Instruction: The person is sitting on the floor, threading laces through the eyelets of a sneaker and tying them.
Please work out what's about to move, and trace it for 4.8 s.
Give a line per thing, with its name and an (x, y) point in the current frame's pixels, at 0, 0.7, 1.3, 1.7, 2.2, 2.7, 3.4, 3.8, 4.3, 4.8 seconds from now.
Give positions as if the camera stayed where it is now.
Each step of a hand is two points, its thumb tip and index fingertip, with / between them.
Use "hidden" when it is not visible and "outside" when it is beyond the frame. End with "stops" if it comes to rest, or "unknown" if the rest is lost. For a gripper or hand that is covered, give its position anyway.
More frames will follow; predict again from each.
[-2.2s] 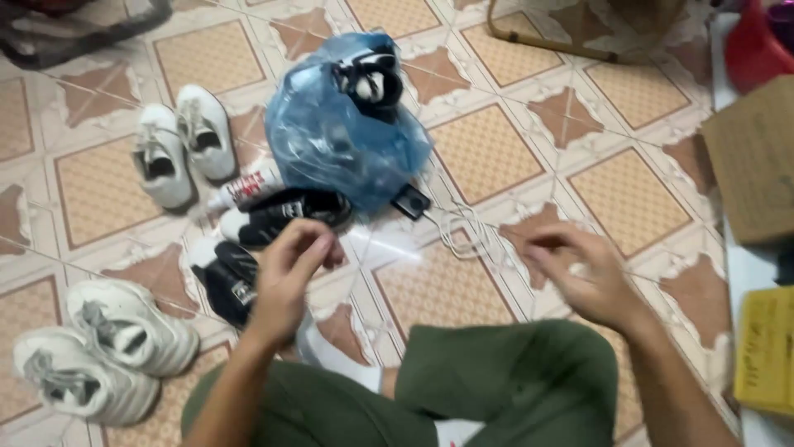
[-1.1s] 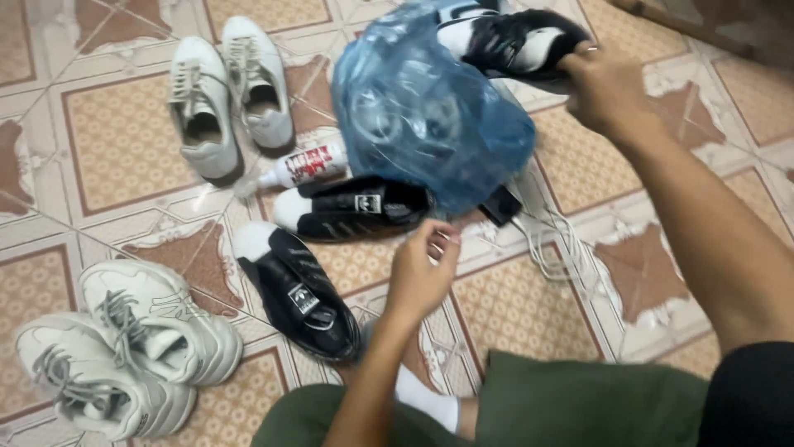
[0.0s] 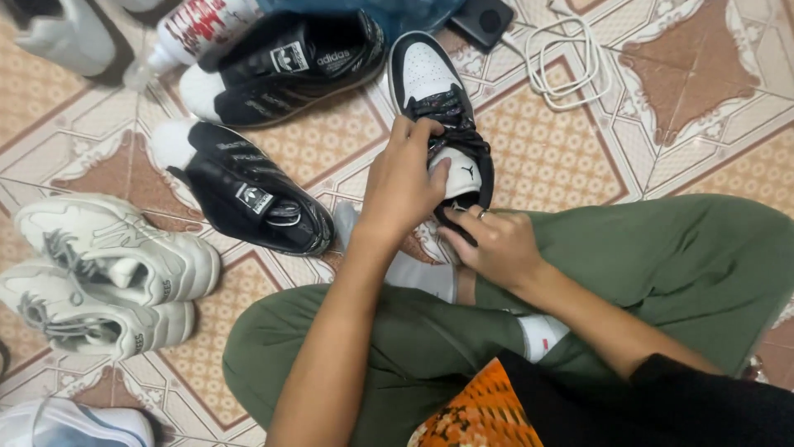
black and white Jordan sneaker: (442, 130) (471, 116) (490, 141) (487, 142) (480, 138) (470, 143) (464, 148) (460, 144) (465, 144) (451, 140)
black shoelace: (447, 119) (458, 134) (456, 135) (455, 134) (456, 132) (449, 140) (448, 139) (446, 137) (443, 137) (436, 137)
left hand: (445, 164)/(438, 133) (457, 161)/(455, 147) (462, 154)/(460, 151) (452, 140)/(453, 146) (457, 144)/(450, 145) (435, 161)/(432, 158) (437, 158)/(433, 153) (436, 146)/(438, 146) (380, 102)/(377, 106) (377, 139)/(360, 131)
right hand: (445, 225)/(450, 215) (468, 161)/(470, 148) (462, 171)/(468, 154) (466, 158)/(465, 149) (467, 151)/(464, 144) (463, 171)/(468, 163) (460, 165)/(460, 146) (452, 167)/(457, 166) (464, 164)/(469, 169) (457, 165)/(447, 157)

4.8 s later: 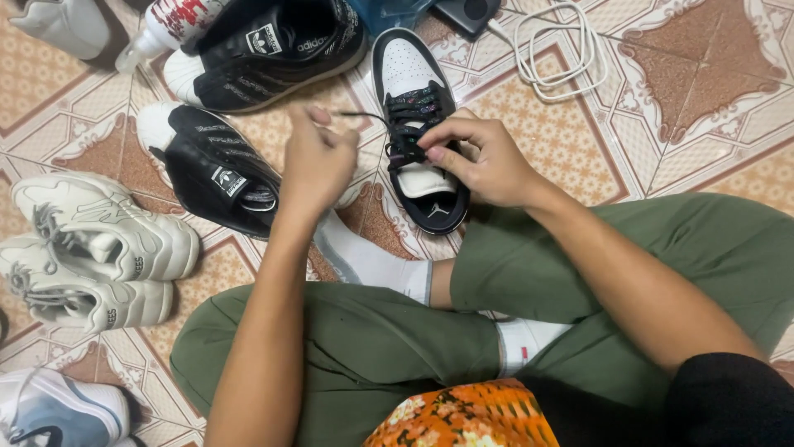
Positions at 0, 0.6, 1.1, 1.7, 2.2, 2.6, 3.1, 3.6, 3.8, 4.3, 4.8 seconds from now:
black and white Jordan sneaker: (419, 129) (419, 128) (429, 129) (430, 140) (430, 140) (432, 149) (430, 165) (430, 181) (433, 194) (437, 192) (443, 189)
black shoelace: (409, 127) (416, 131) (418, 132) (416, 138) (446, 161) (440, 136) (441, 157) (454, 173) (450, 185) (430, 181) (431, 182)
left hand: (350, 127)/(337, 119) (397, 154)/(405, 154) (335, 131)/(338, 132) (245, 89)/(252, 95) (343, 111)/(307, 85) (403, 170)/(398, 137) (424, 193)/(424, 171) (454, 194)/(447, 186) (447, 204)/(441, 204) (399, 206)/(396, 208) (381, 201)/(383, 214)
right hand: (428, 156)/(419, 147) (426, 150)/(431, 141) (443, 147)/(462, 142) (463, 167)/(466, 156) (640, 129)/(636, 98) (500, 180)/(516, 153) (469, 206)/(471, 181) (469, 213)/(474, 184) (468, 214)/(471, 195) (483, 196)/(488, 188) (490, 185)/(495, 179)

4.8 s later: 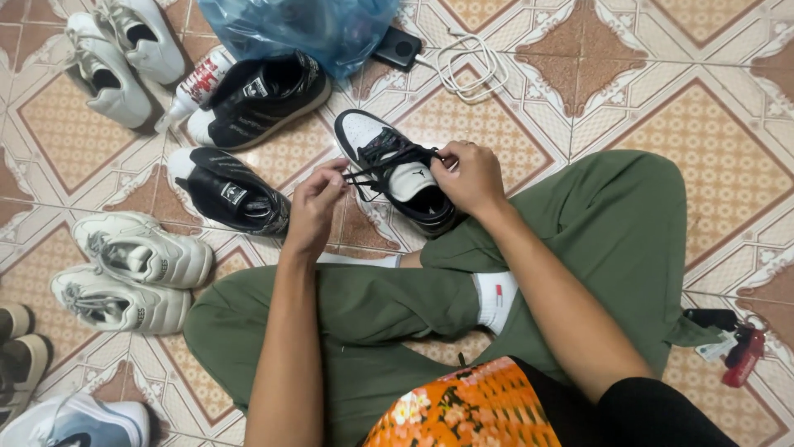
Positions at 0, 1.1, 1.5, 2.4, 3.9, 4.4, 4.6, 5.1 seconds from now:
black and white Jordan sneaker: (395, 170) (395, 163) (384, 163) (365, 152) (371, 144) (375, 147) (376, 148) (379, 162)
black shoelace: (382, 163) (388, 153) (364, 163) (353, 157) (362, 147) (364, 152) (367, 151) (374, 158)
left hand: (340, 177)/(343, 189) (377, 186)/(378, 190) (285, 204)/(253, 190) (368, 189)/(355, 179) (357, 184)/(352, 178) (359, 185)/(351, 190) (359, 185)/(349, 183) (349, 187)/(342, 175)
right hand: (435, 163)/(439, 159) (431, 163)/(437, 157) (421, 168)/(427, 154) (360, 165)/(363, 164) (371, 181)/(369, 174) (366, 176)/(371, 174) (370, 179)/(371, 179) (398, 175)/(402, 177)

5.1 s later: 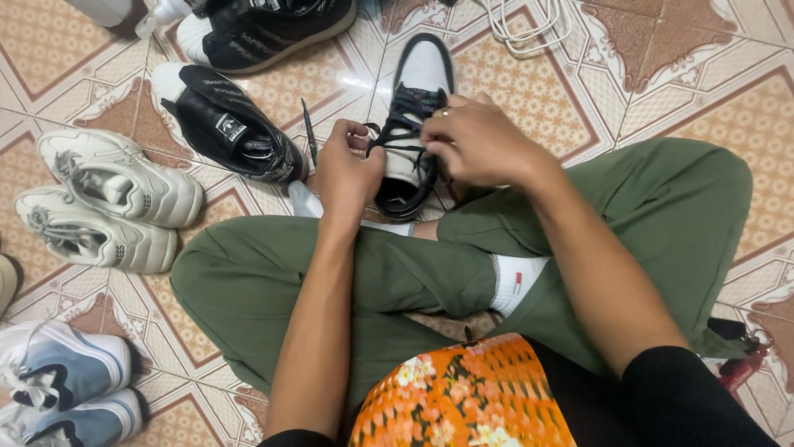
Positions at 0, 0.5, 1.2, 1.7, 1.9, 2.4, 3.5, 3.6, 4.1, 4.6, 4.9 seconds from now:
black and white Jordan sneaker: (413, 127) (429, 132) (423, 130) (417, 120) (420, 122) stops
black shoelace: (409, 122) (429, 133) (426, 125) (427, 114) (425, 115) (423, 116) (425, 115) (425, 116) (425, 117) (432, 114) (433, 115)
left hand: (376, 153)/(368, 137) (377, 155)/(373, 141) (408, 151)/(403, 131) (423, 141)/(428, 124) (414, 150)/(412, 141) (420, 153)/(416, 154) (434, 158)/(424, 152) stops
right hand: (435, 146)/(439, 148) (497, 183)/(494, 194) (490, 189)/(487, 178) (431, 162)/(434, 136) (433, 145)/(435, 132) (437, 141)/(438, 129) (439, 140)/(440, 145) (440, 140)/(441, 145) (438, 136)/(439, 142) (455, 119)/(450, 93) (447, 155)/(448, 109)

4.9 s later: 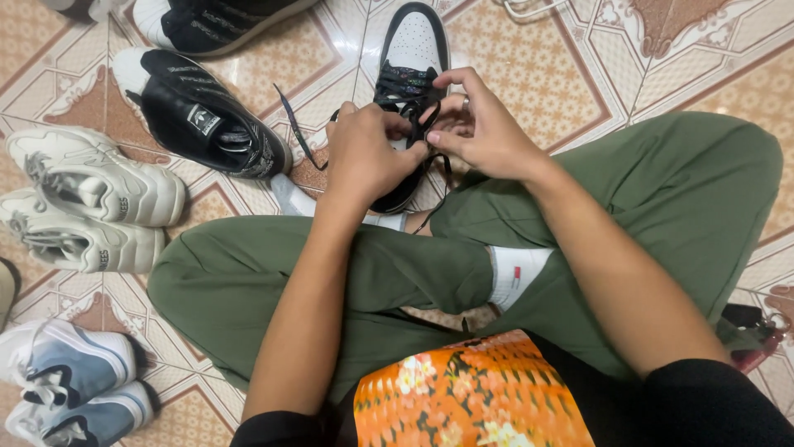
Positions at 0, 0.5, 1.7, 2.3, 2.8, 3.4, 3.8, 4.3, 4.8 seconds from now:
left hand: (423, 148)/(405, 140) (418, 148)/(406, 140) (419, 147)/(407, 142) (420, 147)/(409, 140) (418, 143)/(405, 135) (421, 147)/(410, 131) (417, 144)/(410, 131) (375, 118)/(370, 105) (368, 128)/(364, 115)
right hand: (434, 141)/(433, 88) (457, 87)/(493, 55) (440, 115)/(474, 86) (432, 123)/(471, 100) outside (425, 126)/(456, 100) (456, 96)/(491, 67) outside (405, 150)/(402, 123)

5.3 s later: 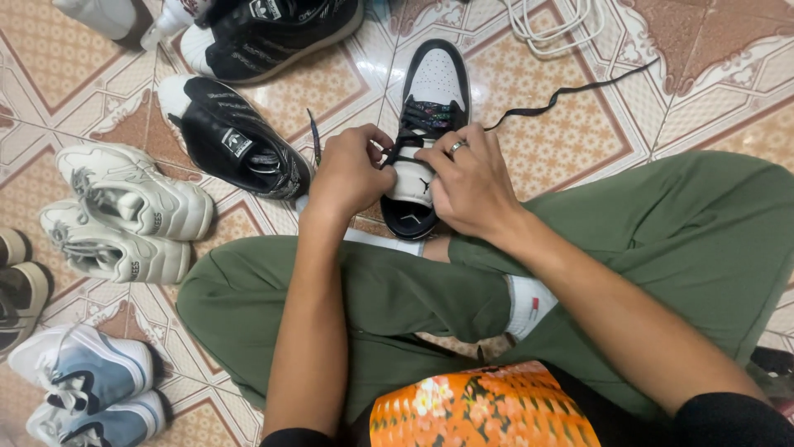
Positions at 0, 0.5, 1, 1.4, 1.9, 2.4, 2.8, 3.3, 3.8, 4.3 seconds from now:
black shoelace: (423, 130) (425, 132) (425, 129) (421, 127) (424, 135) (420, 131) (424, 130) (449, 136) (440, 128) (430, 124)
left hand: (386, 173)/(386, 152) (394, 162)/(389, 143) (390, 160)/(390, 139) (389, 159)/(392, 137) (386, 157)/(384, 130) (389, 159)/(388, 129) (390, 160)/(386, 130) (384, 155)/(387, 130) (417, 147)/(421, 129) (386, 100)/(385, 88)
right hand: (439, 171)/(415, 154) (414, 164)/(420, 163) (423, 163)/(425, 160) (412, 160)/(416, 160) (482, 189)/(480, 203) (409, 166)/(411, 155) (431, 168)/(432, 168) (592, 198)/(582, 205) (466, 158)/(469, 137) (463, 169)/(463, 160)

